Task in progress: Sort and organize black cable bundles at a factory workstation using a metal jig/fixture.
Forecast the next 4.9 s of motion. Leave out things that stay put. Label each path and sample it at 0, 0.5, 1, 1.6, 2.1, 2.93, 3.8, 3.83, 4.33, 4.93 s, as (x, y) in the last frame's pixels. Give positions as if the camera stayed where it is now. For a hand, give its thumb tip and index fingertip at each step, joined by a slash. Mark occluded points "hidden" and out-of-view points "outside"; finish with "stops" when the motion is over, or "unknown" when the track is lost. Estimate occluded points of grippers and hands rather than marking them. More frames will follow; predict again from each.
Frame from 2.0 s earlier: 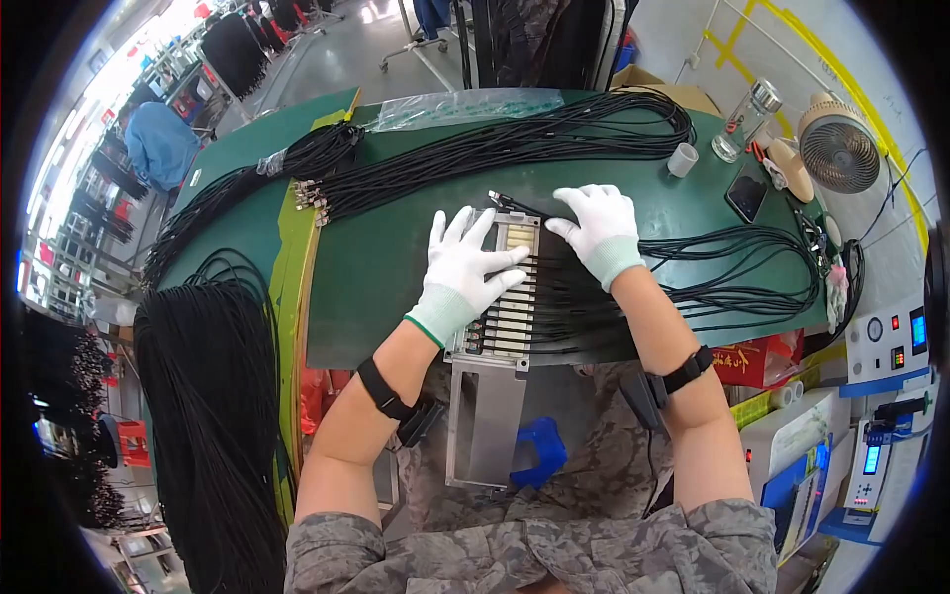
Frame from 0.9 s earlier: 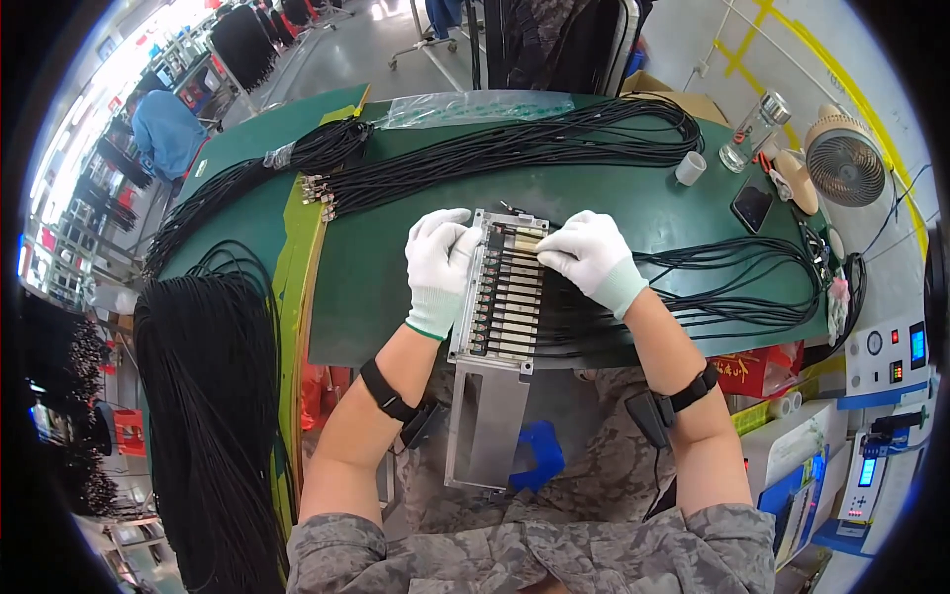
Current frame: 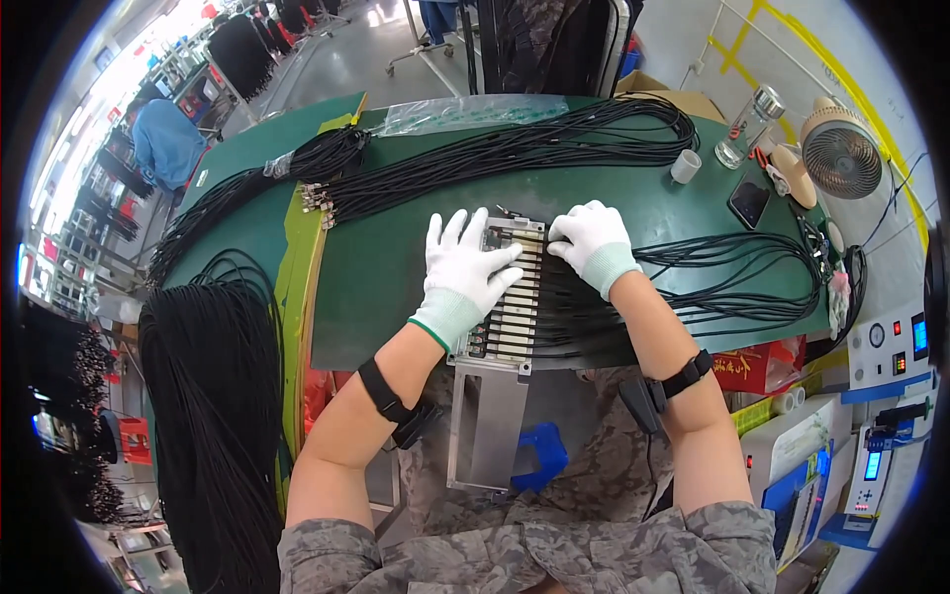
single black cable with metal tips: (555, 238) (516, 250) (544, 241) (544, 235) (566, 230) (515, 253) (546, 232) (545, 232) hidden hidden
left hand: (515, 272)/(513, 248) (500, 249)/(491, 248) (470, 233)/(467, 233) (503, 244)/(503, 227) (493, 237)/(484, 217) (499, 250)/(491, 257) (465, 229)/(464, 227) (465, 229)/(464, 226) (467, 229)/(467, 225) (462, 256)/(468, 237)
right hand: (554, 240)/(561, 236) (515, 261)/(519, 250) (544, 242)/(548, 239) (540, 244)/(547, 242) (567, 224)/(574, 220) (517, 253)/(521, 249) (549, 229)/(548, 229) (547, 230)/(545, 229) (561, 250)/(538, 237) (513, 448)/(475, 428)

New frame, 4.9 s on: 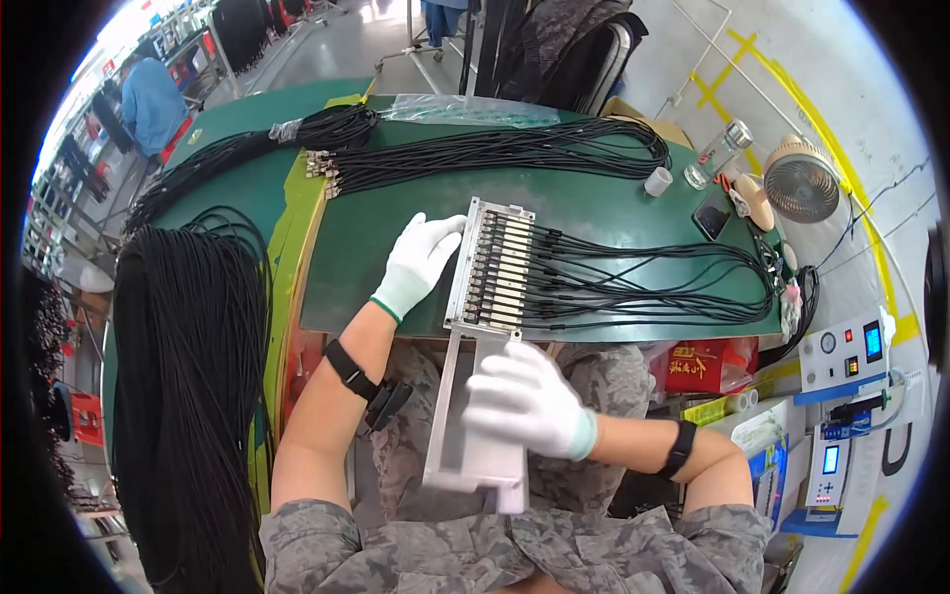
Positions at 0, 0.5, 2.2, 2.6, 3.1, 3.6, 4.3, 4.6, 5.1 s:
metal cable jig with hinged lid: (490, 294) (493, 276) (496, 231) stops
metal cable jig with hinged lid: hidden hidden (759, 504) (741, 492) (765, 453) (580, 305) (475, 282) (488, 276) (472, 279)
bundle of black cables: hidden hidden (681, 515) (681, 515) (652, 485) (588, 420) (567, 416) (557, 412) (526, 336)
left hand: (456, 236)/(462, 220) (451, 237)/(456, 218) (420, 221)/(420, 203) (416, 221)/(418, 204) (565, 307)/(567, 258) (588, 391)/(612, 367) (511, 321)/(536, 322) (521, 328)/(541, 332) (518, 339)/(543, 330)
right hand: (502, 414)/(471, 391) (491, 236)/(510, 190) (755, 487)/(757, 487) (758, 514)/(745, 526) (802, 482)/(800, 473) (655, 246)/(621, 261) (531, 273)/(543, 298) (550, 247)/(559, 254) (276, 333)/(271, 315)

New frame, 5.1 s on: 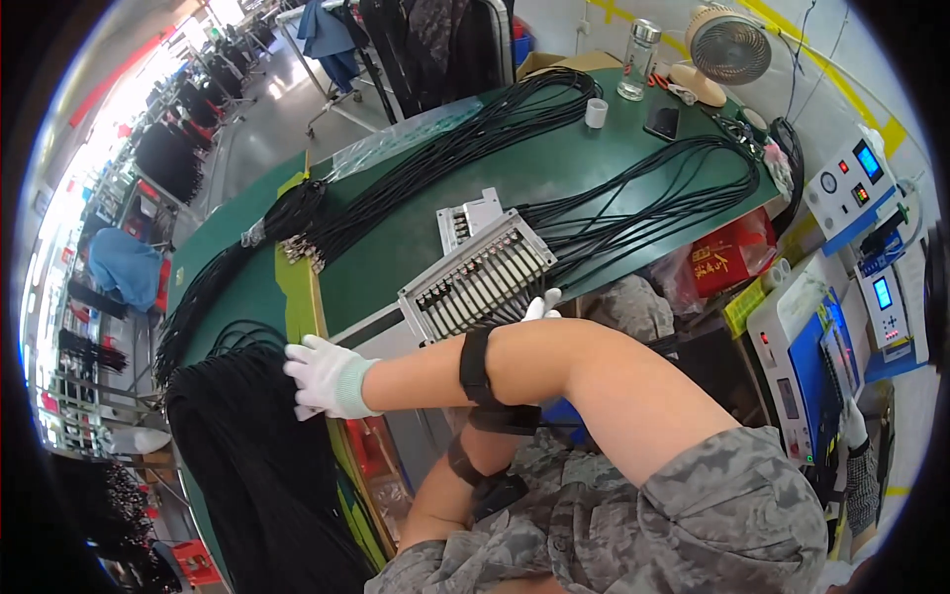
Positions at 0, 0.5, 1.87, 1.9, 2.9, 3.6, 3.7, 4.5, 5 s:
metal cable jig with hinged lid: (468, 282) (459, 307) (472, 288) (472, 288) (472, 288) (736, 144) (823, 234) (846, 482) (857, 479)
bundle of black cables: (537, 309) (591, 353) (468, 136) (463, 138) (473, 145) stops
left hand: (530, 316)/(550, 297) (533, 306)/(559, 297) (286, 204)/(307, 194) (298, 205)/(319, 198) (363, 304)/(368, 310) (709, 274)/(710, 240) (706, 283)/(711, 250) (611, 356)/(611, 344) (589, 319)/(588, 309)
right hand: (322, 405)/(312, 393) (489, 241)/(483, 232) (592, 75)/(579, 26) (578, 90)/(568, 37) (590, 379)/(580, 352) (726, 385)/(718, 360) (787, 386)/(785, 369) (829, 497)/(816, 501) (851, 442)/(862, 443)

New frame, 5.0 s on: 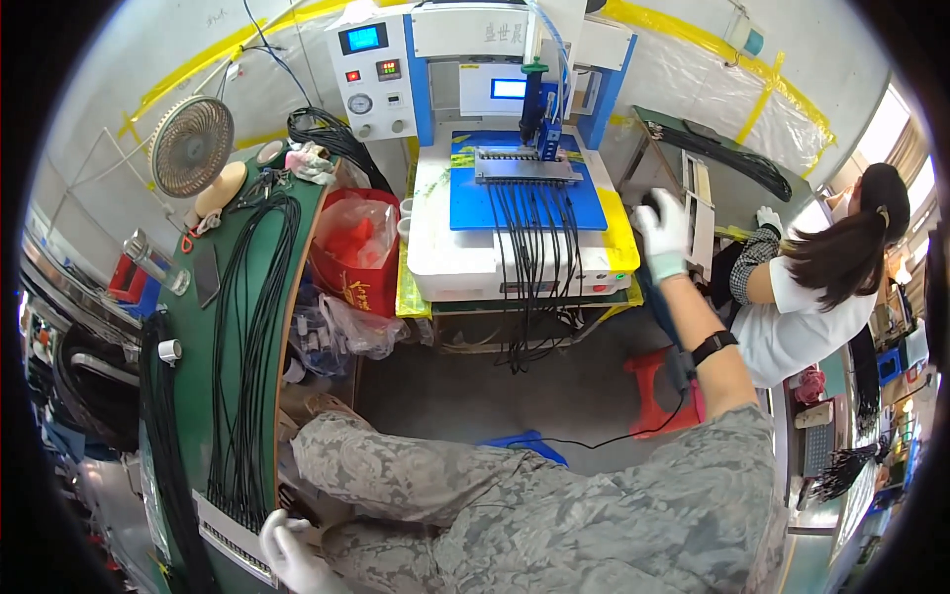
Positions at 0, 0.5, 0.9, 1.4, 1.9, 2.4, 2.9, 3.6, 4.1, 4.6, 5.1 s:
left hand: (275, 531)/(277, 515) outside outside outside/(236, 592) (256, 589)/(247, 589) (262, 572)/(250, 575) (265, 566)/(251, 570) (261, 566)/(250, 570) (258, 565)/(243, 569) stops
right hand: (641, 213)/(655, 195) (335, 499)/(307, 476) (325, 508)/(301, 484) (325, 505)/(305, 484) (329, 472)/(308, 458) (453, 399)/(455, 405) (459, 407)/(461, 409) (378, 401)/(375, 386) (344, 474)/(301, 449) (345, 459)/(308, 437) (349, 457)/(308, 441)

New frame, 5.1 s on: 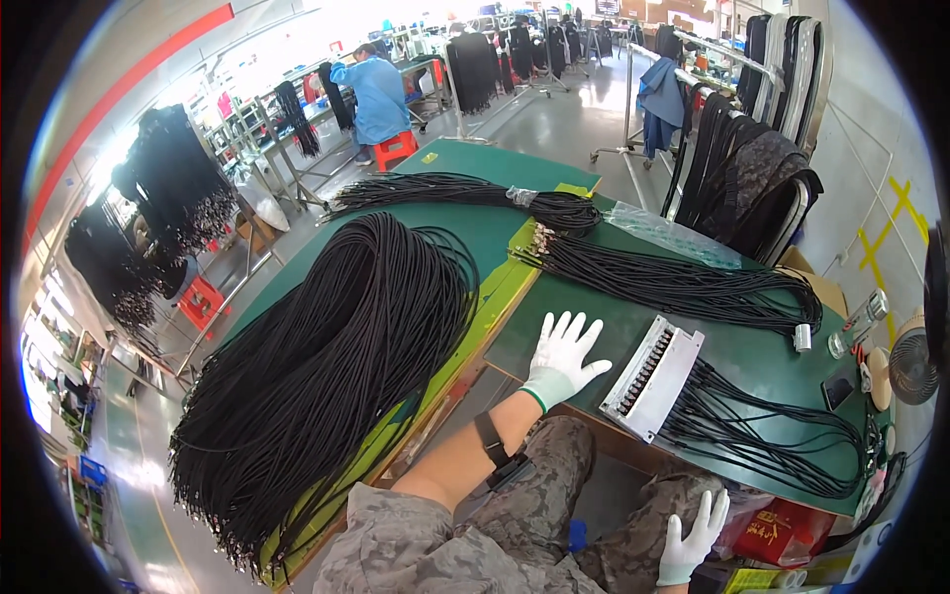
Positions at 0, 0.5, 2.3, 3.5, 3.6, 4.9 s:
right hand: (677, 523)/(710, 494) (678, 522)/(710, 494) (669, 537)/(708, 525) (680, 537)/(717, 527) (680, 537)/(717, 528) (660, 535)/(696, 511)

